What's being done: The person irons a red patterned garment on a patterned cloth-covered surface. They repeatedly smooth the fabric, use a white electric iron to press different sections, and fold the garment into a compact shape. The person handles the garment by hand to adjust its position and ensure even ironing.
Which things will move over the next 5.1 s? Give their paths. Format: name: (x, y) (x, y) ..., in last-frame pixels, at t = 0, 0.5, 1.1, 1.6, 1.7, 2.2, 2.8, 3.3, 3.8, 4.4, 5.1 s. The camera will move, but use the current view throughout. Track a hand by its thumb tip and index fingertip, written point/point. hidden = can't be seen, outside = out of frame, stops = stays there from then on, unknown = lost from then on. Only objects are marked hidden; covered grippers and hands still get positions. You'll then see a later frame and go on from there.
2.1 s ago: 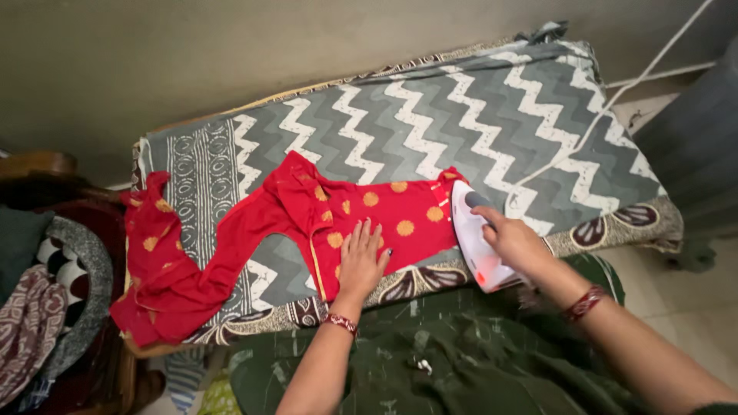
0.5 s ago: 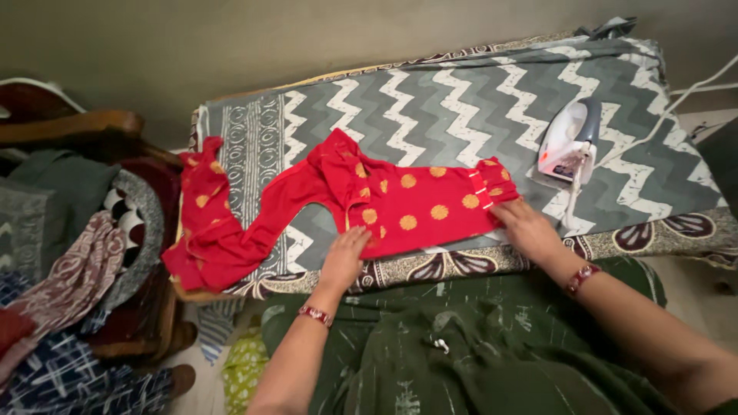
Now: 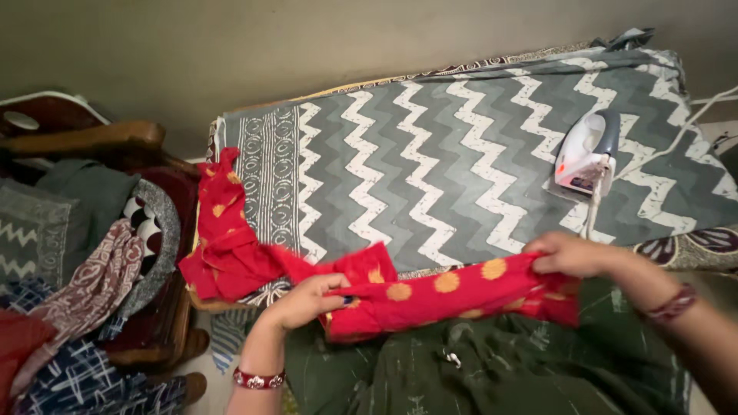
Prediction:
red blouse with gold dots: (352, 288) (358, 247) (354, 244) (357, 237) (357, 236) (356, 238) (355, 236) (347, 239) stops
white electric iron: (587, 153) (586, 162) (499, 190) (503, 162) (507, 157) (502, 151) (496, 210) (434, 209) (384, 214) (372, 210) (390, 211)
left hand: (344, 297)/(350, 293) (353, 193)/(352, 194) (350, 206)/(347, 205) (347, 206)/(347, 208) (347, 205)/(347, 207) (346, 205)/(347, 205) (345, 200)/(346, 205) (343, 200)/(344, 209) (341, 198)/(343, 206) (311, 206)/(319, 208) (315, 201)/(321, 208)
right hand: (535, 269)/(526, 268) (584, 143)/(607, 114) (504, 178)/(507, 150) (507, 151)/(505, 127) (510, 146)/(509, 121) (505, 141)/(502, 116) (503, 206)/(498, 176) (438, 204)/(430, 175) (388, 208)/(376, 182) (378, 208)/(363, 183) (397, 208)/(382, 181)

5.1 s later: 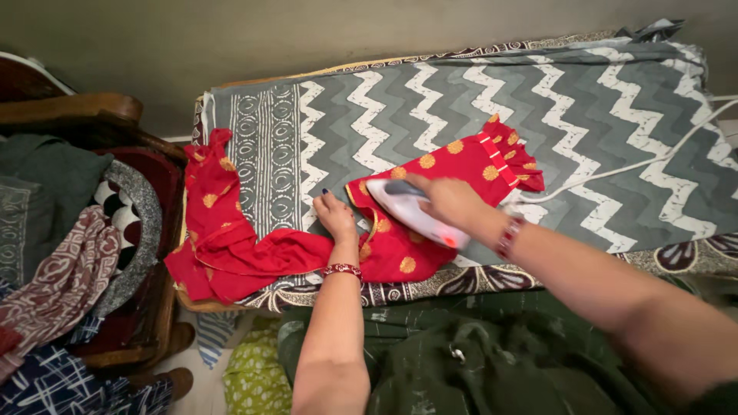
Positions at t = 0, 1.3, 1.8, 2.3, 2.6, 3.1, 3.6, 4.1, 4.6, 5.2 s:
red blouse with gold dots: (364, 240) (378, 242) (432, 285) (442, 275) (442, 254) (433, 27) (431, 146) (434, 180) (431, 177) (415, 177)
white electric iron: (416, 210) (649, 153) (633, 152) stops
left hand: (325, 191)/(332, 198) (379, 190)/(376, 183) (420, 268)/(422, 250) (303, 217)/(304, 200) (318, 189)/(319, 181) (173, 17)/outside (365, 259)/(369, 247) (374, 255)/(362, 245) (289, 248)/(286, 241) (235, 264)/(204, 262)
right hand: (421, 205)/(406, 175) (575, 141)/(606, 88) (587, 256)/(570, 240) (653, 238)/(641, 223) (647, 205)/(635, 182) outside (531, 223)/(526, 208) (516, 265)/(507, 250) (421, 284)/(402, 276) (419, 279)/(398, 267)

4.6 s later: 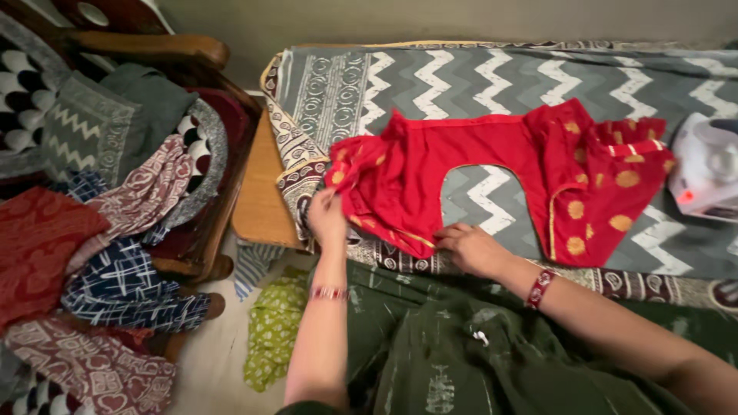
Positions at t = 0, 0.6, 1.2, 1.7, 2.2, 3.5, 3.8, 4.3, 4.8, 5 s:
red blouse with gold dots: (490, 152) (474, 151) (464, 148) (464, 148) (464, 148) (494, 153) (501, 152) (509, 173) (554, 183) (495, 179)
left hand: (337, 197)/(335, 191) (286, 201)/(261, 193) (281, 184)/(279, 178) (293, 184)/(285, 174) (293, 181)/(288, 177) (372, 267)/(381, 251) (386, 266)/(385, 258) (386, 245)/(374, 231) (436, 250)/(426, 234) (392, 215)/(389, 205)
right hand: (456, 256)/(439, 245) (454, 252)/(436, 236) (454, 251)/(434, 233) (456, 251)/(434, 232) (455, 253)/(435, 234) (389, 139)/(384, 117) (431, 117)/(427, 113) (510, 123)/(497, 120) (624, 52)/(631, 39) (489, 13)/outside

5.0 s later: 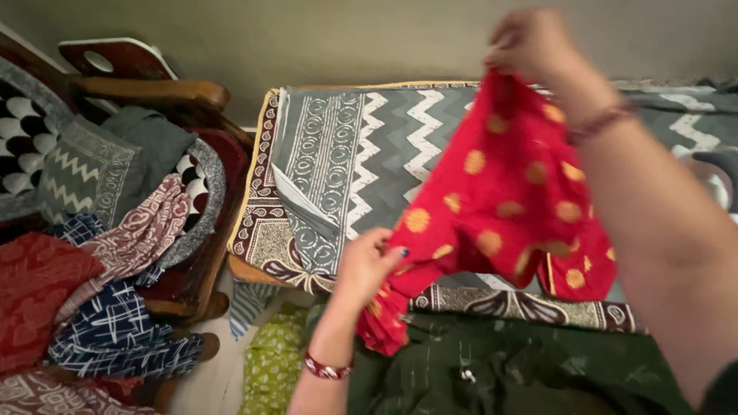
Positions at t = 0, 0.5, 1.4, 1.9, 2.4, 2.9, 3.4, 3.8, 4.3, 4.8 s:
red blouse with gold dots: (502, 213) (466, 175) (483, 210) (467, 214) (474, 189) (475, 185) (477, 177) (479, 180) (471, 193) (473, 204)
left hand: (401, 252)/(398, 242) (342, 235)/(341, 220) (398, 308)/(406, 295) (369, 185)/(354, 181) (384, 152)/(376, 148) (447, 164)/(439, 165) (459, 143)/(455, 142) (451, 231)/(458, 214) (474, 226)/(470, 216) (438, 296)/(443, 268)
right hand: (490, 58)/(493, 44) (489, 177)/(491, 160) (548, 296)/(539, 287) (553, 182)/(562, 170) (577, 155)/(586, 144) (548, 169)/(562, 164) (499, 149)/(507, 135) (510, 219)/(506, 204) (484, 223)/(481, 214) (501, 297)/(502, 280)

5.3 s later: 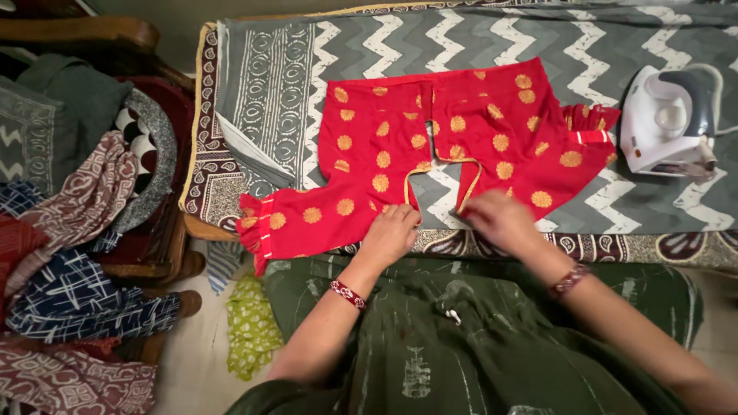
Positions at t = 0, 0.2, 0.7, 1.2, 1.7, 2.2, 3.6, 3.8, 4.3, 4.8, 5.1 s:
white electric iron: (669, 121) (669, 121) (669, 133) (446, 199) (446, 192) (452, 191) (391, 89) (371, 89) (369, 85) (378, 81) (385, 102)
left hand: (413, 230)/(415, 219) (408, 230)/(413, 222) (404, 195)/(409, 173) (386, 163)/(382, 146) (381, 141)/(377, 146) (380, 140)/(377, 142) (309, 131)/(301, 121) stops
right hand: (485, 212)/(482, 196) (666, 114)/(651, 107) (669, 105)/(686, 67) (445, 194)/(443, 155) (444, 178)/(438, 144) (450, 182)/(443, 147) (372, 76)/(394, 70) (351, 76)/(374, 69) (351, 74)/(373, 66) (358, 68)/(377, 61) (367, 88)/(389, 81)

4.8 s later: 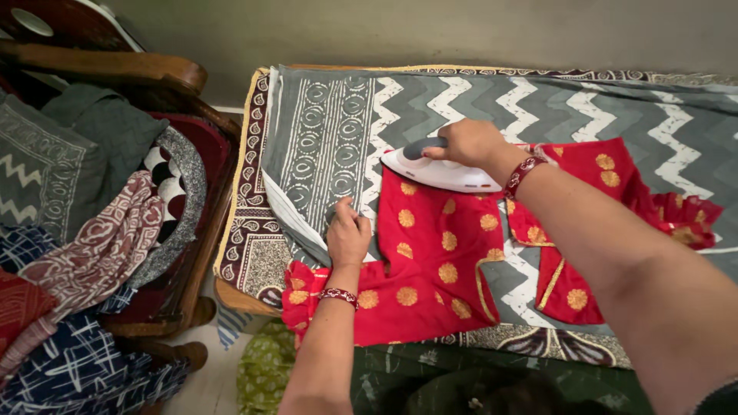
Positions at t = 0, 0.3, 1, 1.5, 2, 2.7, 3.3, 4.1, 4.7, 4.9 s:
red blouse with gold dots: (494, 225) (494, 225) (499, 225) (496, 229) (491, 229) (481, 231) (479, 230) (484, 235) (480, 226) (477, 227)
white electric iron: (442, 167) (449, 191) (459, 191) (448, 191) (432, 189) (420, 204) (398, 231) (421, 208) (415, 204) (407, 202)
left hand: (360, 215)/(348, 199) (357, 214)/(347, 198) (392, 202)/(380, 196) (379, 204)/(374, 211) (366, 220)/(361, 209) (368, 271)/(354, 272) (366, 270)/(342, 262) (376, 267)/(365, 259) (467, 281)/(457, 267) (478, 291)/(462, 270)
right hand: (425, 156)/(442, 146) (434, 179)/(454, 169) (444, 185)/(459, 173) (432, 177)/(456, 171) (413, 175)/(439, 169) (404, 205)/(416, 186) (379, 231)/(394, 211) (405, 205)/(427, 187) (397, 179)/(419, 183) (391, 175)/(399, 161)

